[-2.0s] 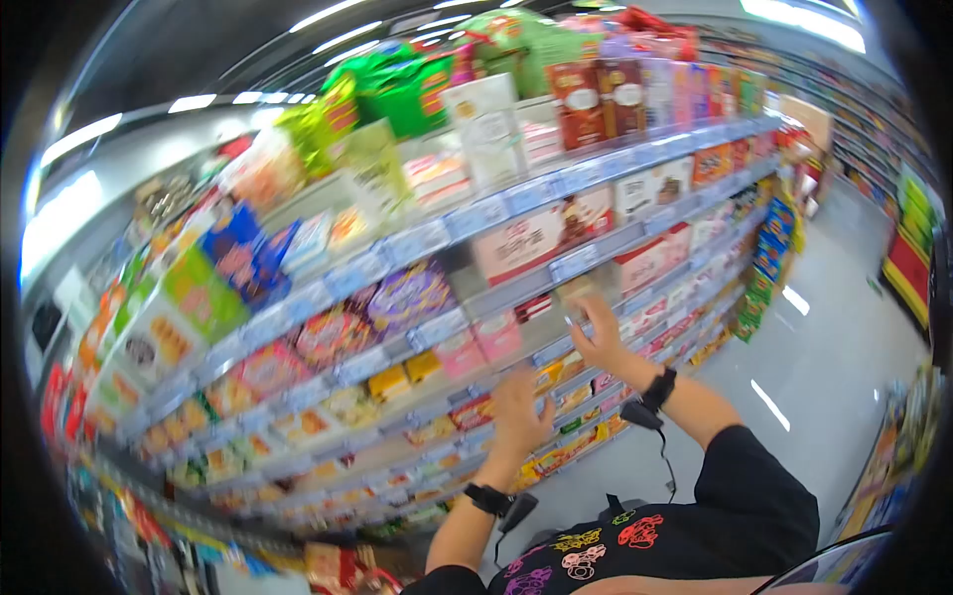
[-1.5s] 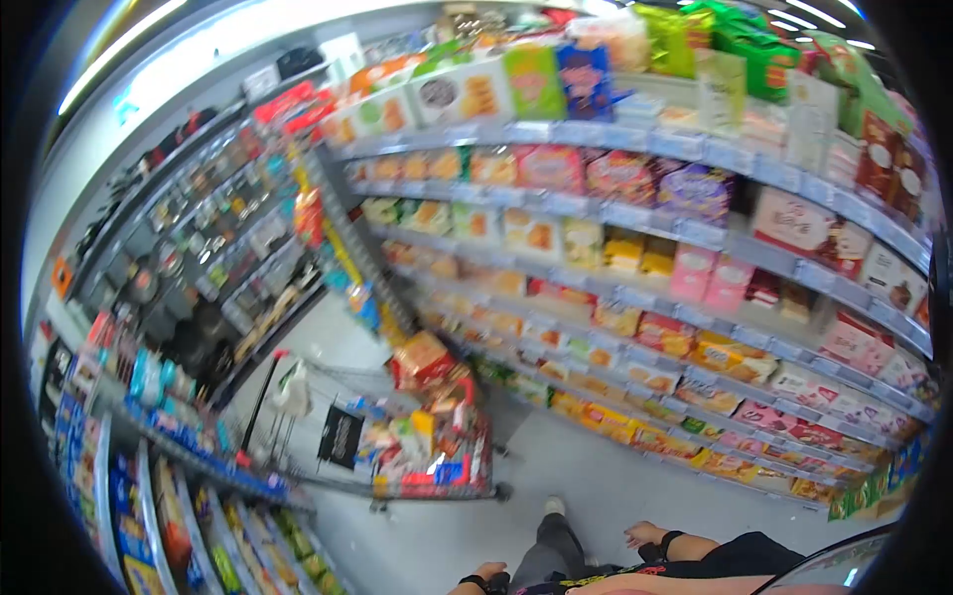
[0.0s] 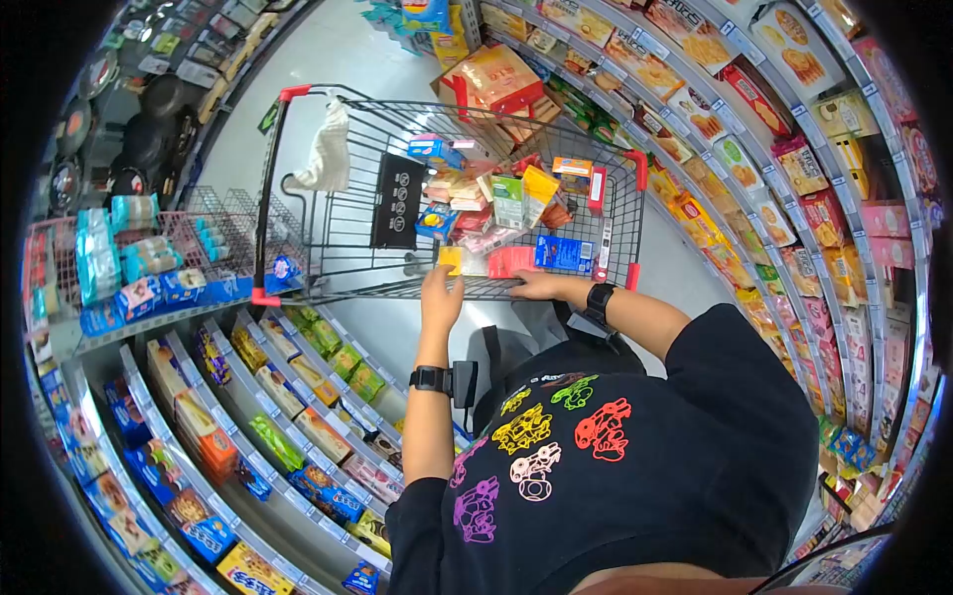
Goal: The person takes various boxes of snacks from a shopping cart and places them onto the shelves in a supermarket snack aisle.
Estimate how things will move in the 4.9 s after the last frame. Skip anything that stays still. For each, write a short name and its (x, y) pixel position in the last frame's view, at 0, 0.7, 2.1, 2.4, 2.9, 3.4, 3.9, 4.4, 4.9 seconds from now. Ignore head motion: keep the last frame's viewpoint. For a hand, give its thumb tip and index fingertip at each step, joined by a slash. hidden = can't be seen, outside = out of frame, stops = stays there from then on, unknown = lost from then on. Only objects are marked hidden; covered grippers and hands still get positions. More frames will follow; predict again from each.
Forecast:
pink rose-patterned Pejoy box: (488, 238) (484, 226) (593, 312) (681, 498) (743, 528) (832, 497) (863, 452) (875, 447) hidden
left hand: (459, 279)/(451, 267) (466, 243)/(470, 251) (545, 274)/(561, 274) (680, 478)/(705, 464) (765, 504)/(761, 503) (839, 494)/(840, 481) (847, 447)/(870, 434) (868, 437)/(883, 437) unknown
right hand: (509, 294)/(513, 275) (509, 233)/(512, 242) (619, 320)/(602, 330) (691, 506)/(674, 513) (736, 533)/(730, 537) (821, 499)/(820, 483) (852, 467)/(857, 456) (870, 440)/(878, 440) unknown

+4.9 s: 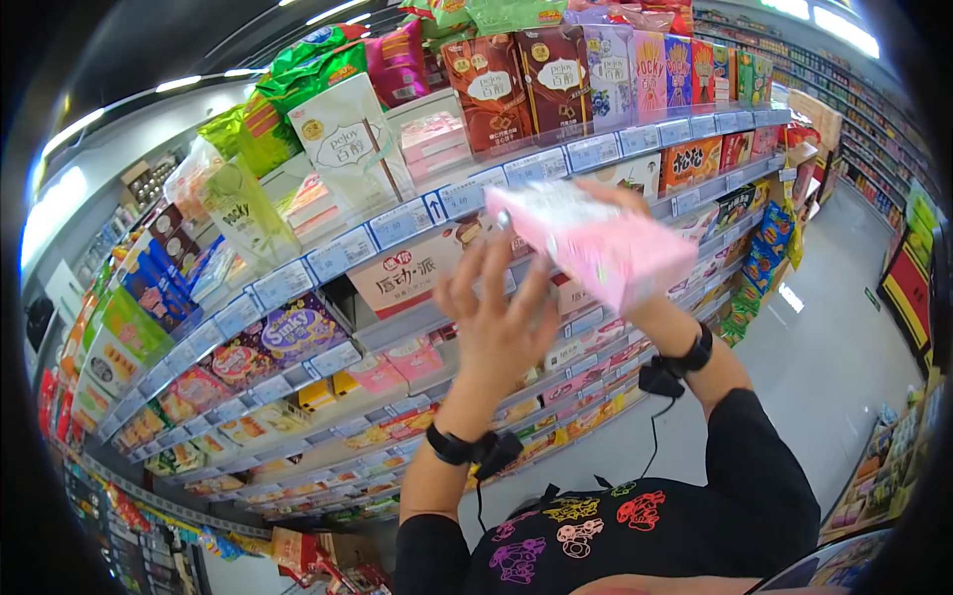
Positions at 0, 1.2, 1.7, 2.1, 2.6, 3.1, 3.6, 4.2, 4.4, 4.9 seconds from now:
pink rose-patterned Pejoy box: (591, 241) (470, 211) (442, 261) (444, 253) (458, 280) (463, 266) (450, 261) (411, 229) (401, 162) (431, 100)
left hand: (550, 301)/(544, 254) (448, 202)/(426, 169) (442, 218)/(420, 201) (441, 214)/(417, 197) (452, 230)/(441, 209) (461, 234)/(447, 206) (465, 239)/(439, 210) (440, 227)/(406, 211) (425, 195)/(402, 181) (428, 163)/(385, 137)
right hand: (563, 250)/(587, 191) (494, 195)/(475, 155) (431, 132)/(406, 124) (427, 149)/(415, 139) (428, 149)/(418, 139) (425, 161)/(422, 147) (427, 155)/(427, 150) (439, 129)/(423, 127) (488, 123)/(469, 97) (476, 123)/(481, 96)

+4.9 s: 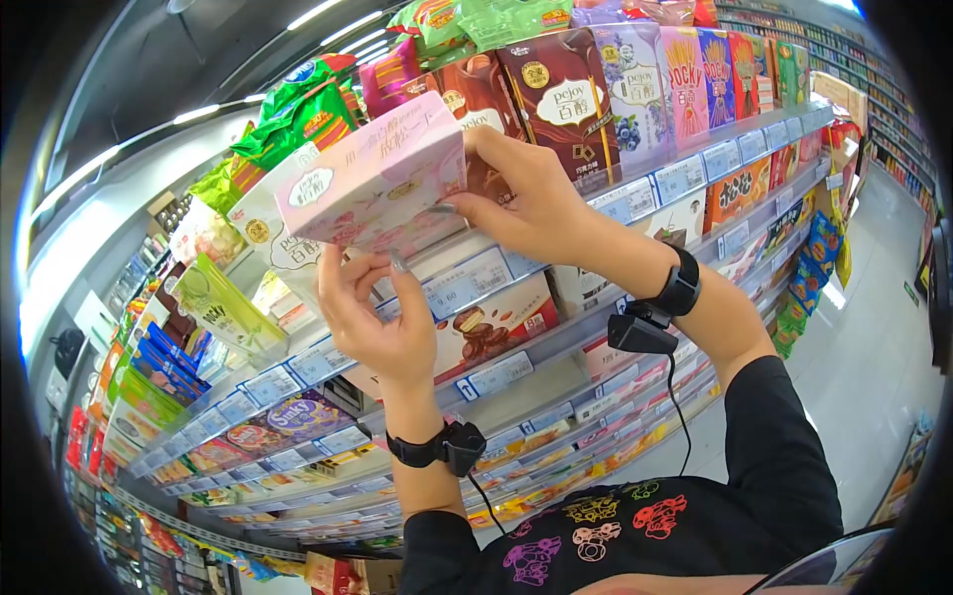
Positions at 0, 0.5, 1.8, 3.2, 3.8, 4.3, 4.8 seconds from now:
left hand: (393, 265)/(331, 242) (406, 272)/(351, 239) (445, 252)/(402, 194) (437, 255)/(411, 253) (416, 260)/(405, 251) (415, 259)/(399, 250) (416, 256)/(394, 249)
right hand: (446, 206)/(448, 164) (451, 203)/(449, 163) (448, 211)/(442, 133) (454, 232)/(462, 218) (457, 263)/(462, 235) (457, 265)/(458, 239) (458, 265)/(461, 243)

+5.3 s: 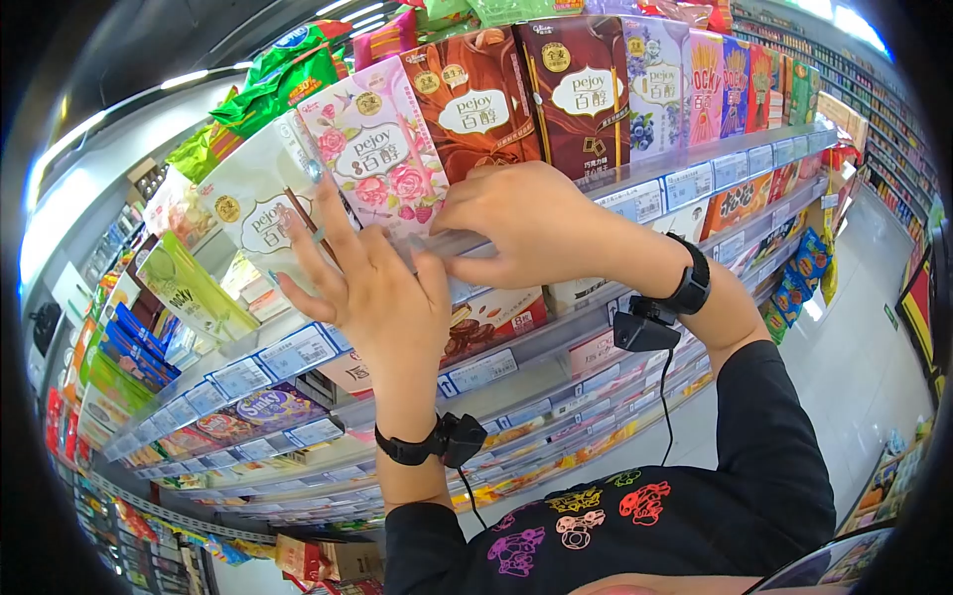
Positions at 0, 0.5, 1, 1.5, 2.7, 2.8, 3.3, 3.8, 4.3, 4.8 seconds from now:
pink rose-patterned Pejoy box: (372, 152) (380, 149) (393, 142) (404, 139) (409, 134) (409, 134) (431, 137) (431, 137) hidden hidden
left hand: (406, 253)/(383, 238) (406, 246)/(386, 237) (413, 253)/(375, 233) (421, 260)/(374, 228) (425, 257)/(384, 242) (428, 259)/(379, 237) (486, 422)/(475, 399) (524, 511)/(529, 484) outside outside
right hand: (455, 264)/(467, 233) (460, 259)/(451, 223) (453, 253)/(438, 219) (441, 71)/(411, 39) (441, 59)/(372, 26) (453, 26)/outside (528, 429)/(504, 439) (516, 554)/(483, 544) outside outside

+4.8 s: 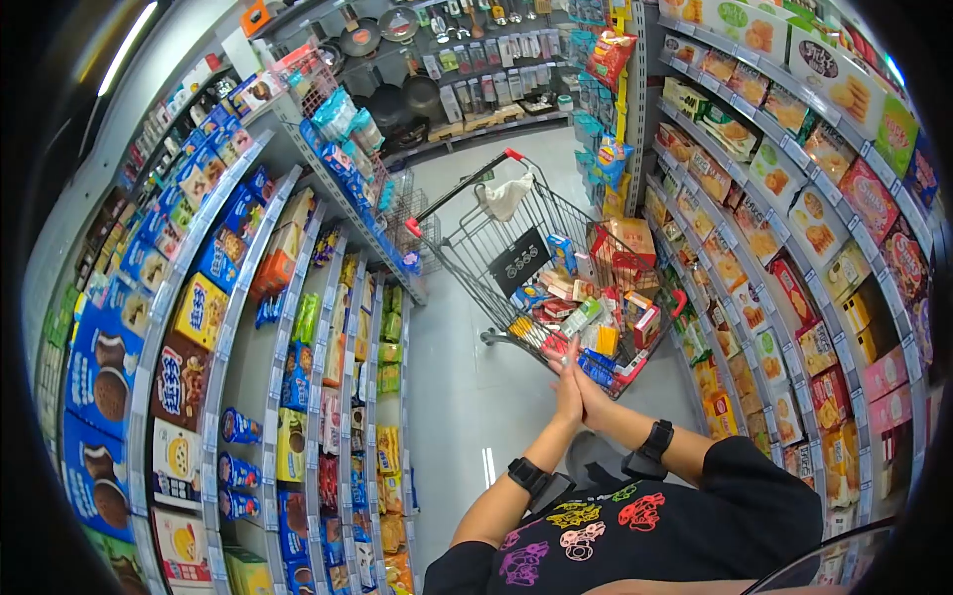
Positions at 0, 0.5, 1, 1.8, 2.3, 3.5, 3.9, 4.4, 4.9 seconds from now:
pink Pretz box: (555, 284) (555, 284) (555, 284) (563, 279) (566, 274) (589, 236) (462, 356) (514, 462) (778, 561)
left hand: (577, 363)/(593, 347) (596, 275)/(600, 285) (600, 269)/(610, 273) (553, 273)/(558, 278) (556, 277)/(556, 277) (539, 212)/(570, 211) (453, 331)/(474, 331) (504, 429)/(530, 434) (792, 528)/(800, 529)
right hand: (571, 363)/(557, 366) (578, 276)/(577, 287) (599, 282)/(587, 282) (572, 287)/(565, 296) (576, 276)/(572, 282) (607, 253)/(579, 259) (484, 359)/(483, 390) (541, 476)/(509, 498) (787, 574)/(777, 572)

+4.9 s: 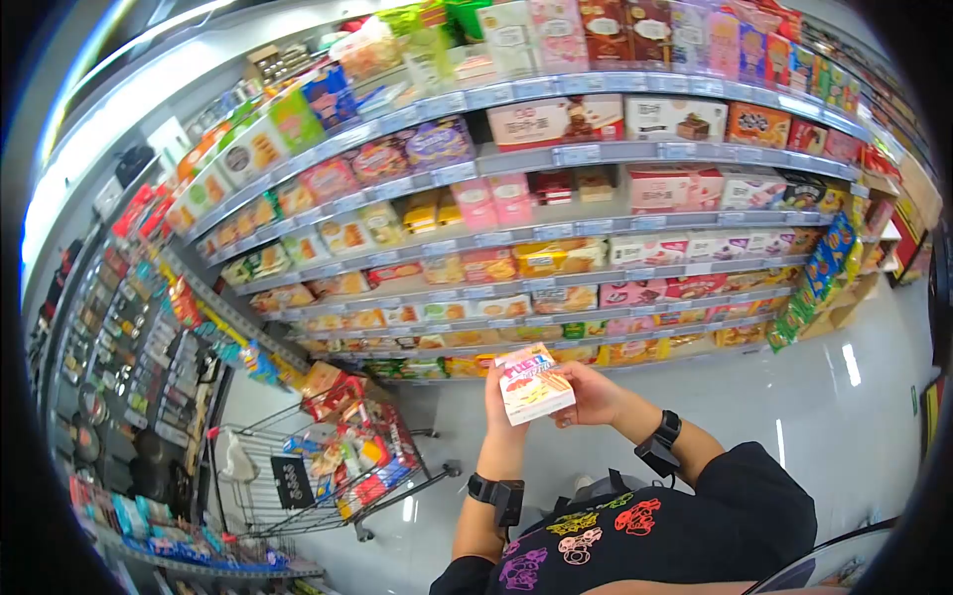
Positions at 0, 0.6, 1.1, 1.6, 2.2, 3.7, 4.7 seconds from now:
pink Pretz box: (533, 384) (548, 252) (478, 191) (458, 108) (483, 72) (461, 47) (452, 46)
left hand: (502, 366)/(521, 349) (529, 283)/(521, 236) (459, 191)/(452, 176) (444, 120)/(431, 107) (451, 88)/(437, 67) (452, 90)/(434, 65) (467, 87)/(439, 51)
right hand: (553, 372)/(537, 389) (565, 289)/(552, 282) (494, 205)/(496, 176) (489, 100)/(481, 82) (491, 80)/(494, 51) (488, 66)/(489, 46) (472, 60)/(461, 17)

